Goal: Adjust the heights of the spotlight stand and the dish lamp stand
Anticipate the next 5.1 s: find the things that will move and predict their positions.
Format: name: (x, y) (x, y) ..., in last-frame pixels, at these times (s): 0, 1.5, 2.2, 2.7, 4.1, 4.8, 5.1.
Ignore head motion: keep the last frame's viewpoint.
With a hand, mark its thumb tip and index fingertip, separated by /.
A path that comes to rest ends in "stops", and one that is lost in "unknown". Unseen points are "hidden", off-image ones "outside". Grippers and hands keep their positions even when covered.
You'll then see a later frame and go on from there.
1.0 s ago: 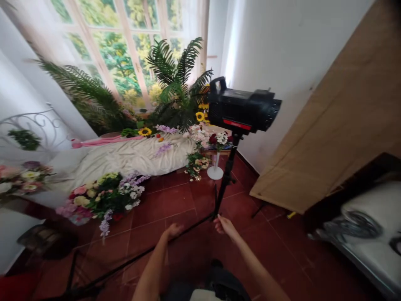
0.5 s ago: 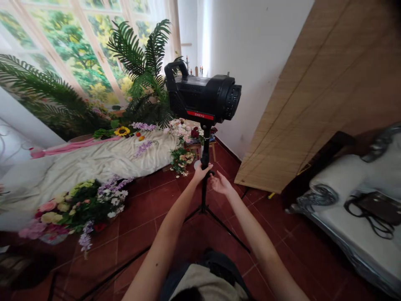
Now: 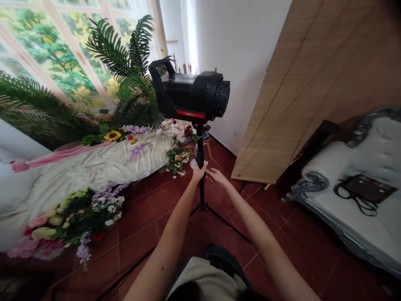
black spotlight on tripod stand: (200, 150) (200, 145) (199, 125) stops
right hand: (206, 170)/(207, 173) (195, 159)/(197, 159) (192, 137)/(193, 137) (191, 132)/(194, 133) (211, 184)/(205, 176) (211, 175)/(207, 171) (216, 170)/(216, 164)

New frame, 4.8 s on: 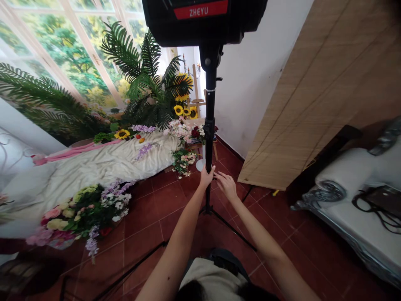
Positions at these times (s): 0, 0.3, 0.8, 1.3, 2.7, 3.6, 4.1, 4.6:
black spotlight on tripod stand: (209, 128) (210, 128) (209, 128) (210, 129) (209, 128) (210, 130) (202, 175) hidden
left hand: (215, 167)/(212, 166) (215, 166)/(213, 166) (215, 166)/(213, 167) (215, 167)/(213, 167) (215, 167)/(213, 167) (197, 234)/(197, 235) unknown
right hand: (219, 180)/(215, 175) (225, 176)/(225, 169) (217, 177)/(218, 180) stops

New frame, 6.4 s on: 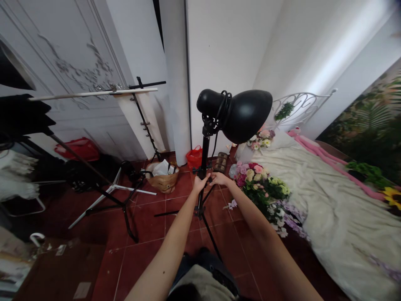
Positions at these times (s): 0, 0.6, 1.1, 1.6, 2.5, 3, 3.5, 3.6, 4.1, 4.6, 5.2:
black dish lamp on tripod stand: (204, 159) (205, 157) (206, 157) (206, 156) (208, 142) (207, 146) stops
right hand: (211, 184)/(210, 179) (215, 200)/(211, 192) (198, 179)/(204, 170) (198, 176)/(199, 169) (196, 152)/(201, 144) (196, 156)/(201, 149) (208, 175)/(207, 172) (210, 177)/(208, 174) (211, 177)/(212, 177) (210, 175)/(211, 174) (210, 177)/(214, 178)

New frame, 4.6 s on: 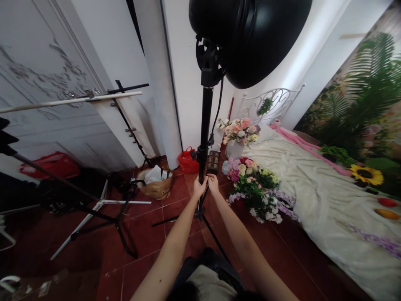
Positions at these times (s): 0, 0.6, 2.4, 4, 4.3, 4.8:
right hand: (209, 178)/(209, 176) (210, 179)/(213, 180) (218, 229)/(217, 232) unknown

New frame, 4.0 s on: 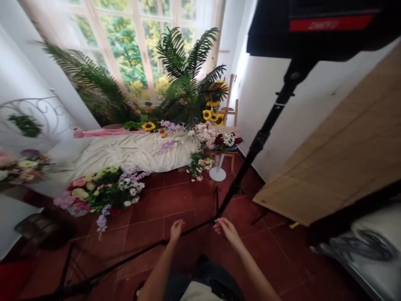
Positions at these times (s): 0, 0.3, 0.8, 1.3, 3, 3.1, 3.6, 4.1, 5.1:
black spotlight on tripod stand: (258, 144) (258, 144) (257, 139) (257, 139) (255, 140) (259, 139) (261, 135) (256, 149) (249, 163)
right hand: (219, 219)/(216, 222) (250, 201)/(247, 203) (251, 186)/(255, 193) (249, 185)/(252, 193) (254, 156)/(270, 142) (253, 148)/(265, 137) (255, 142)/(262, 132) (247, 158)/(253, 151) (241, 179)/(245, 172)

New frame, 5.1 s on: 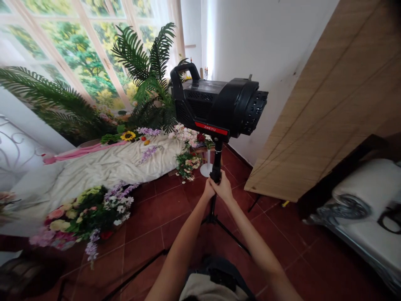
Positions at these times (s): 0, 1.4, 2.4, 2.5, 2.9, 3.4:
right hand: (212, 180)/(217, 171) (226, 188)/(227, 186) (226, 182)/(224, 197) (226, 182)/(225, 197) (225, 186)/(232, 194) (225, 186)/(232, 191)

